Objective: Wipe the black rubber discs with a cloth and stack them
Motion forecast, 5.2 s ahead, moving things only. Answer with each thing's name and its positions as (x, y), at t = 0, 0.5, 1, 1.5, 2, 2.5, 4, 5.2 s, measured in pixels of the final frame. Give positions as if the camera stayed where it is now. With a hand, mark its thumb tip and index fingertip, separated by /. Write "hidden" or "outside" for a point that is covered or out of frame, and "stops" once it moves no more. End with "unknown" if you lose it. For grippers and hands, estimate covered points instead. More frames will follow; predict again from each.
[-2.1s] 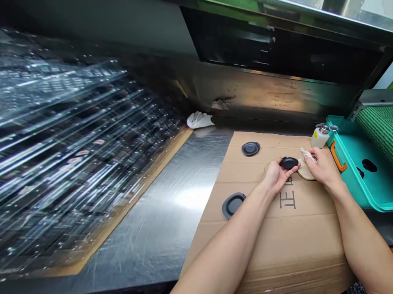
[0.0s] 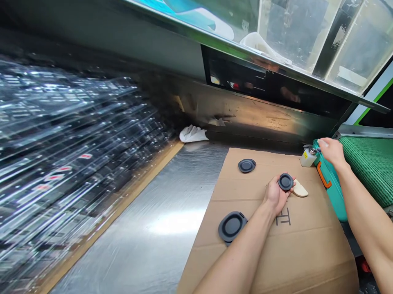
small white cloth: (319, 142) (288, 174) (300, 177) (301, 184) (302, 180) (301, 187) hidden (335, 193)
cream half-round pad: (300, 189) (300, 189) (300, 189) (300, 189) hidden hidden (304, 184) (310, 172)
right hand: (320, 141)/(318, 142) (287, 179)/(282, 177) (288, 179)/(284, 178) (284, 185)/(281, 185) (291, 179)/(287, 180) (287, 187)/(286, 189) (296, 187)/(295, 182) (298, 177)/(297, 168)

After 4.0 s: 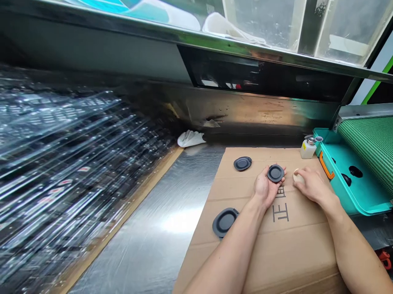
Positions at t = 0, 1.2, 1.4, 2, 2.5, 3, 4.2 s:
black rubber disc: (275, 173) (281, 175) (279, 175) (281, 175) (275, 175) (284, 178) (280, 179)
cream half-round pad: (298, 178) (295, 165) (290, 171) (283, 183) (275, 177) (286, 167) (287, 172)
left hand: (269, 167)/(277, 165) (274, 170)/(283, 168) (273, 169)/(280, 167) (277, 169)/(287, 168) (274, 169)/(286, 165) (280, 171)/(289, 167) (270, 168)/(290, 175)
right hand: (295, 182)/(294, 176) (296, 171)/(294, 161) (292, 173)/(291, 164) (291, 175)/(287, 175) (283, 174)/(284, 163) (293, 167)/(293, 160) (290, 174)/(285, 172)

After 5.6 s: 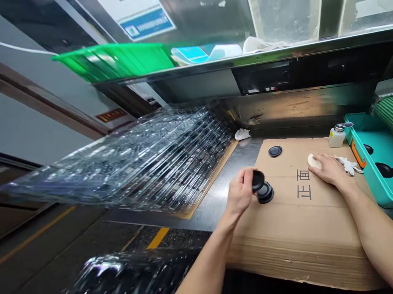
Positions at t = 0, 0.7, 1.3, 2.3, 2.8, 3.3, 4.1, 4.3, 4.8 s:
black rubber disc: (257, 180) (263, 189) (267, 190) hidden hidden (251, 190) stops
black rubber disc: (384, 170) (384, 170) (384, 170) (384, 170) (358, 162) (331, 154) (292, 154) (295, 155) (296, 156)
cream half-round pad: (314, 162) (313, 162) (313, 163) (307, 163) (304, 163) (302, 158) (298, 149) (301, 148) (304, 158)
left hand: (254, 169)/(258, 172) (271, 195)/(268, 176) (261, 199)/(282, 185) (381, 171)/(381, 169) unknown

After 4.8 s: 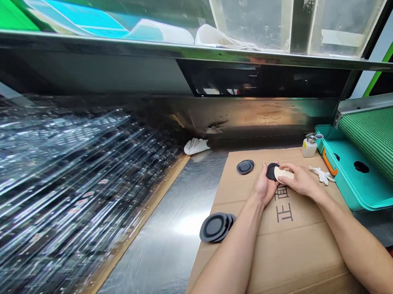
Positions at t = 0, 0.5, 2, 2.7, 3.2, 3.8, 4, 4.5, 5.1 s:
black rubber disc: (273, 171) (277, 173) (274, 172) (276, 173) (274, 176) (277, 173) (274, 171) (272, 170) (282, 179)
small white cloth: (322, 175) (322, 175) (322, 175) (322, 175) (322, 175) (322, 175) (322, 175) (304, 162) (283, 169)
cream half-round pad: (282, 174) (289, 177) (295, 166) (286, 177) (274, 172) (291, 164) (294, 172) (286, 170) (286, 170)
left hand: (266, 162)/(278, 162) (271, 163)/(281, 167) (266, 166)/(277, 165) (270, 166)/(279, 165) (270, 165)/(280, 163) (270, 164)/(279, 164) (264, 164)/(274, 161) (262, 165)/(277, 163) (273, 166)/(289, 176)
right hand: (282, 178)/(278, 169) (288, 178)/(284, 175) (292, 166)/(291, 162) (287, 172)/(286, 170) (279, 167)/(280, 162) (291, 162)/(293, 162) (301, 161)/(302, 163) (306, 165)/(306, 165) (285, 171)/(283, 175)

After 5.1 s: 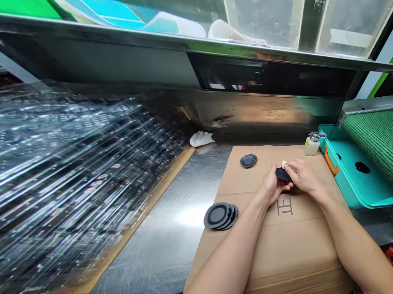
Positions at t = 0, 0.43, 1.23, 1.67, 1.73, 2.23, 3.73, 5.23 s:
black rubber disc: (283, 175) (284, 177) (282, 174) (285, 176) (285, 176) (287, 177) (272, 167) (286, 169)
small white cloth: (285, 165) (302, 156) (299, 139) (287, 168) (288, 169) (289, 170) (325, 179) (325, 179)
cream half-round pad: (288, 165) (288, 165) (288, 165) (288, 165) (288, 165) (288, 165) (291, 157) (296, 171)
right hand: (287, 167)/(284, 171) (302, 155)/(300, 155) (303, 140)/(301, 141) (289, 170)/(289, 173) (289, 170)/(289, 174) (291, 172)/(292, 179) (289, 168)/(285, 161) (293, 168)/(290, 168)

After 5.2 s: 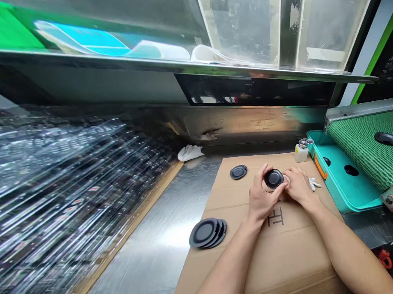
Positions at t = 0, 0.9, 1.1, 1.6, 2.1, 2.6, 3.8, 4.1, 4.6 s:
black rubber disc: (274, 178) (267, 183) (267, 184) (238, 172) (238, 170) (237, 170) stops
black rubber disc: (384, 139) (384, 139) (384, 139) (384, 139) (384, 139) (384, 139) (321, 148) (270, 174) (275, 175)
small white cloth: (314, 184) (314, 184) (314, 184) (314, 184) (314, 184) (314, 184) (307, 172) (305, 169) (287, 171)
left hand: (282, 184)/(266, 165) (273, 180)/(273, 180) (273, 183)/(267, 175) (241, 176)/(237, 157) (240, 177)/(244, 160) (241, 178)/(245, 164) (320, 145)/(317, 141) (267, 170)/(269, 168) (269, 169)/(276, 166)
right hand: (283, 177)/(281, 176) (282, 183)/(282, 178) (282, 183)/(282, 178) (280, 185)/(281, 183) (279, 186)/(280, 184) (278, 184)/(280, 181) (303, 176)/(300, 170) (301, 172)/(299, 174) (284, 170)/(284, 169)

